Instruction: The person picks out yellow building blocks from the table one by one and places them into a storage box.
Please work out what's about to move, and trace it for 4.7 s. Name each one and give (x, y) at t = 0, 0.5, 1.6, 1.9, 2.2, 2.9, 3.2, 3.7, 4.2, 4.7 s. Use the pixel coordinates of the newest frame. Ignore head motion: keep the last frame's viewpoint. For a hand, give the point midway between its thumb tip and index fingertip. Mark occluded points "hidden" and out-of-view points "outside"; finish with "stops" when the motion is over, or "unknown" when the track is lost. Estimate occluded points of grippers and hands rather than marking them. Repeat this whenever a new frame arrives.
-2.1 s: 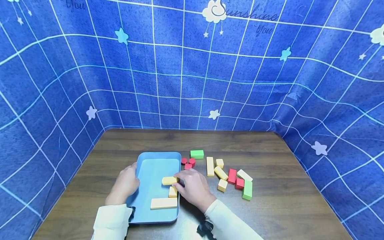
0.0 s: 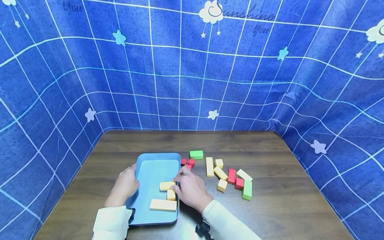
right hand: (168, 185) (168, 186) (169, 184) (174, 177) (181, 171) (192, 167) (193, 167) (195, 168) stops

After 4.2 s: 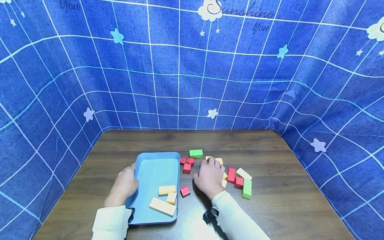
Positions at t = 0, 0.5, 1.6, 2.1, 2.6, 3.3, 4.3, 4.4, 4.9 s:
long yellow rectangular block: (208, 159) (207, 159) (199, 167) (197, 169) (195, 174) (191, 176) (191, 169) (190, 168) (184, 170)
right hand: (195, 169) (196, 169) (195, 179) (195, 179) (195, 178) (193, 180) (189, 175) (188, 174) (185, 175)

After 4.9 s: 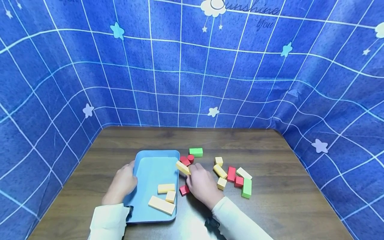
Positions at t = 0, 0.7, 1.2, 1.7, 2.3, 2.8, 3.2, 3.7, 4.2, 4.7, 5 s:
long yellow rectangular block: (184, 169) (178, 170) (176, 168) (172, 167) (170, 167) (167, 169) (167, 170) (165, 175) stops
right hand: (185, 173) (182, 173) (176, 176) (172, 175) (170, 175) (168, 176) (168, 177) (167, 179) stops

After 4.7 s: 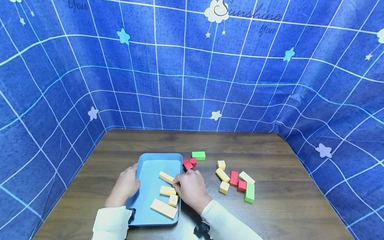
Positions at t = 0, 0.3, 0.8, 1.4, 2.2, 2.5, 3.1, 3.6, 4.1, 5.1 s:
right hand: (170, 183) (170, 184) (170, 183) (171, 183) (181, 176) (189, 172) (203, 167) (205, 167) (205, 170) (206, 166)

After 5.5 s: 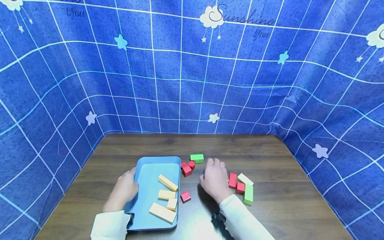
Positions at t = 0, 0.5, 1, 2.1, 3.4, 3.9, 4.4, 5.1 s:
small yellow cube: (212, 164) (206, 167) (200, 170) (189, 172) (169, 166) stops
right hand: (202, 169) (199, 170) (193, 171) (183, 172) (175, 179) (175, 179) (176, 177) (189, 175)

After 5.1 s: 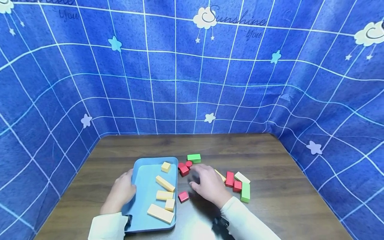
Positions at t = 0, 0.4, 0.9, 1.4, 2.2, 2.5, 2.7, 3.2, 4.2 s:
yellow cylinder block: (221, 176) hidden hidden hidden (215, 172) (215, 171) (214, 171) (210, 173) (206, 174)
right hand: (186, 175) (192, 175) (202, 173) (205, 174) (207, 179) (208, 179) (207, 179) (203, 177) (200, 177)

